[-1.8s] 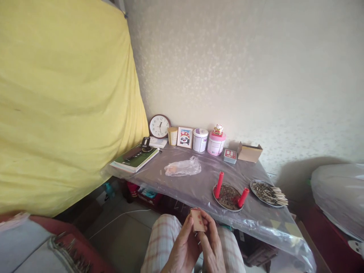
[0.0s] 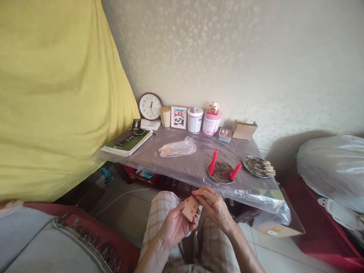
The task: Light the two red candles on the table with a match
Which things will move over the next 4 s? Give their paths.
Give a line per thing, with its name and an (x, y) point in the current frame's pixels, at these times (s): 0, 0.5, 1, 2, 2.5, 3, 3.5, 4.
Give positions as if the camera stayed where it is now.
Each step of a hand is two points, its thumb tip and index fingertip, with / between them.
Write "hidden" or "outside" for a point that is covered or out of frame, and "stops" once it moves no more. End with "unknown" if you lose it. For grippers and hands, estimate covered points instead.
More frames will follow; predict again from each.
small tan matchbox: (191, 209) (190, 211) (190, 215) (190, 223) (190, 228) (187, 219) (185, 199) (186, 200)
left hand: (188, 200)/(195, 204) (189, 202)/(195, 207) (187, 204)/(195, 209) (189, 210)/(197, 218) (189, 216)/(196, 217) (184, 210)/(193, 204) (181, 195)/(184, 186) (181, 198)/(183, 186)
right hand: (197, 196)/(191, 196) (195, 198)/(191, 202) (197, 202)/(194, 208) (201, 212)/(197, 216) (203, 217)/(200, 218) (209, 197)/(203, 201) (205, 193)/(208, 193) (203, 195)/(203, 195)

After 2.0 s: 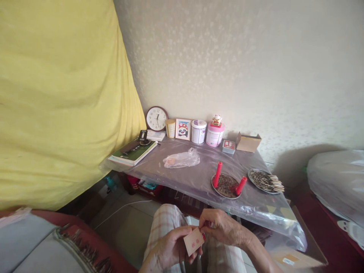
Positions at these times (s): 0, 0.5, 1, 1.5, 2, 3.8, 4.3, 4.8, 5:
small tan matchbox: (194, 241) (194, 246) (190, 236) (189, 213) (189, 214) (190, 215) (190, 213) (190, 215) (191, 216)
left hand: (192, 226)/(201, 235) (192, 232)/(200, 234) (187, 226)/(197, 219) (184, 209)/(187, 198) (184, 212)/(186, 199) (185, 212)/(187, 200) (185, 210)/(186, 198) (186, 210)/(188, 199) (186, 211)/(188, 200)
right hand: (205, 229)/(201, 233) (208, 235)/(205, 236) (214, 212)/(207, 216) (209, 207)/(212, 207) (207, 209)/(207, 209) (207, 212)/(204, 210) (195, 224)/(194, 210) stops

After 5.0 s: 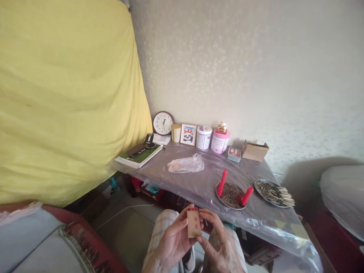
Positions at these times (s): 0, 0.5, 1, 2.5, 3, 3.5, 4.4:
small tan matchbox: (194, 224) (194, 223) (194, 225) (202, 221) (202, 223) stops
left hand: (189, 219)/(192, 207) (190, 218)/(194, 206) (191, 219)/(194, 210) (199, 226)/(199, 210) (200, 229)/(200, 214) (201, 231)/(201, 217) (201, 235)/(201, 219)
right hand: (198, 235)/(198, 218) (198, 236)/(198, 214) (197, 237)/(197, 215) (205, 230)/(205, 215) (205, 230)/(205, 216) (206, 231)/(205, 217) (206, 233)/(205, 219)

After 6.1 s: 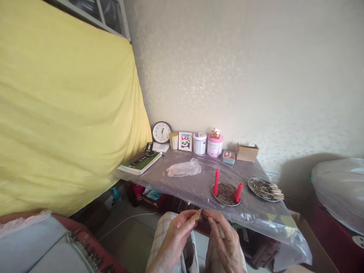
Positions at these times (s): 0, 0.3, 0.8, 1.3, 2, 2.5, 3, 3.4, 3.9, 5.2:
small tan matchbox: (197, 216) (197, 215) (196, 214) (198, 215) (198, 215) (198, 215) (197, 213) (198, 210) (197, 208) (190, 210)
wooden matchstick: (206, 218) (206, 217) (204, 215) (206, 216) (206, 216) (205, 216) (208, 211) (207, 208) (213, 200) (218, 192)
left hand: (196, 219)/(199, 213) (196, 219)/(198, 212) (194, 216)/(196, 213) (194, 216)/(197, 214) (193, 215)/(196, 213) (195, 216)/(198, 213) (193, 214)/(194, 212) (194, 211)/(195, 209) (193, 208)/(194, 207) (185, 210)/(186, 210)
right hand: (209, 220)/(205, 214) (209, 221)/(203, 215) (208, 219)/(204, 216) (209, 218)/(205, 218) (211, 219)/(206, 218) (211, 219)/(207, 219) (215, 217)/(211, 217) (214, 214)/(209, 214) (218, 202)/(215, 201) (223, 195)/(222, 197)

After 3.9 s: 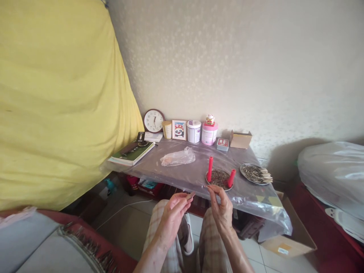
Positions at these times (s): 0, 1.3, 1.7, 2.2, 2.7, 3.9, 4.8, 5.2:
small tan matchbox: (191, 196) (183, 198) (184, 198) (185, 198) (185, 197) stops
wooden matchstick: (206, 187) (212, 180) (213, 177) (214, 170) (214, 166) (214, 158) (215, 157) (220, 155)
left hand: (186, 197)/(187, 196) (178, 199)/(179, 198) stops
right hand: (211, 189)/(208, 189) (216, 182)/(215, 184) (218, 178)/(217, 181) (219, 171)/(218, 174) (218, 167)/(219, 169) (216, 159)/(216, 162) (218, 158)/(218, 160) (223, 159)/(225, 160)

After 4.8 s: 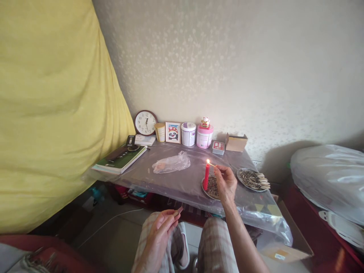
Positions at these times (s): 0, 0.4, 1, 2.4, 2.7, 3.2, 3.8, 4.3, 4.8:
small tan matchbox: (179, 211) (179, 212) (183, 222) (184, 226) (184, 226) (184, 226) (184, 227) (187, 227) (189, 226)
wooden matchstick: (212, 165) (217, 163) (242, 177) (237, 181) (237, 181) (238, 181) (263, 181) (302, 187) (276, 191)
left hand: (172, 213)/(174, 212) (172, 215)/(174, 213) (178, 225)/(179, 222) (178, 229)/(180, 227) (178, 229)/(180, 226) (178, 229)/(180, 227) (178, 229)/(180, 227) (181, 230)/(183, 228) (183, 229)/(185, 227)
right hand: (215, 167)/(215, 169) (222, 168)/(223, 169) (246, 182)/(248, 184) (242, 184)/(241, 186) (242, 184)/(240, 185) (243, 184)/(241, 185) (271, 183)/(266, 190) (312, 190)/(307, 195) (280, 192)/(282, 194)

